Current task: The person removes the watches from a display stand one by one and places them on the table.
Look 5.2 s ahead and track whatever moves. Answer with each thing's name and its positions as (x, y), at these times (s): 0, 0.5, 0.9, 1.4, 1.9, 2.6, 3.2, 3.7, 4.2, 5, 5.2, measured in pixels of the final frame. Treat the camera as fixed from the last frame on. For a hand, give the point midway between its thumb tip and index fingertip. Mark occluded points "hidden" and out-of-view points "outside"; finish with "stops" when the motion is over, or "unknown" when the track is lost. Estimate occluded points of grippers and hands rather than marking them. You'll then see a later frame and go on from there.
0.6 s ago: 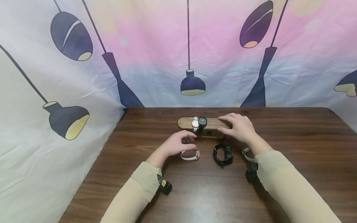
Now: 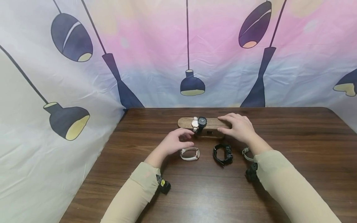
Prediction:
left hand: (189, 139) (189, 136) (189, 134) (186, 132) (186, 130) (188, 128) (189, 126) (190, 125) stops

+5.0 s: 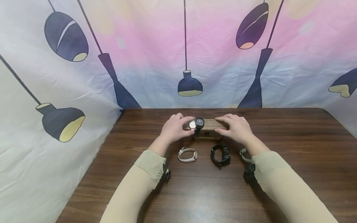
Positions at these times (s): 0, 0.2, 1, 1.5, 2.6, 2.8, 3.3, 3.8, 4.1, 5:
white watch with round rose-gold case: (192, 125) (192, 125) (187, 125) (184, 125) (181, 125) (182, 125) (182, 124) (181, 125) (180, 125) (174, 125)
left hand: (190, 126) (190, 126) (184, 125) (181, 125) (179, 125) (179, 124) (180, 125) (180, 125) (179, 125) (172, 127)

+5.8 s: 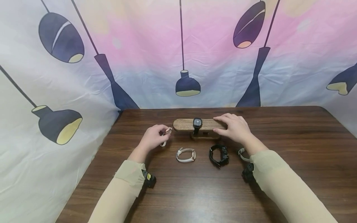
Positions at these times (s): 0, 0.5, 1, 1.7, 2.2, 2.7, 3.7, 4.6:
white watch with round rose-gold case: (167, 134) (166, 135) (165, 140) (162, 143) (162, 143) (162, 143) (162, 155) (161, 156)
left hand: (165, 133) (165, 135) (164, 139) (162, 142) (161, 140) (162, 140) (164, 152) (164, 153)

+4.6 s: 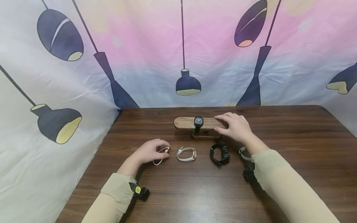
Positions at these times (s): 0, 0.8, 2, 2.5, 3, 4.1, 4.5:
left hand: (164, 152) (165, 152) (165, 136) (166, 131) (168, 126) (179, 122) (187, 122)

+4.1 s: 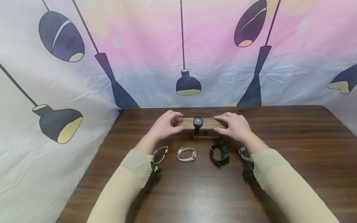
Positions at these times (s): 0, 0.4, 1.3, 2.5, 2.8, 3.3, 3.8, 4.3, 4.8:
black square-faced watch: (198, 123) (198, 123) (198, 123) (195, 124) (194, 124) (190, 124) (187, 124) (184, 124) (183, 124)
left hand: (179, 122) (187, 122) (195, 123) (194, 124) (193, 125) (189, 125) (186, 125) (183, 125) (180, 125)

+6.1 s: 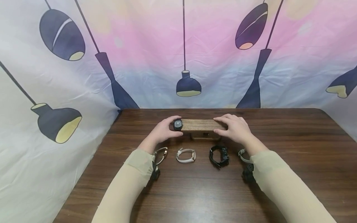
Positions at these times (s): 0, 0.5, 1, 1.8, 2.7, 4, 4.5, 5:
black square-faced watch: (178, 125) (178, 124) (177, 122) (179, 124) (173, 123) (170, 124) (166, 130) (169, 134)
left hand: (177, 125) (177, 124) (176, 123) (178, 125) (172, 122) (169, 122) (165, 127) (168, 132)

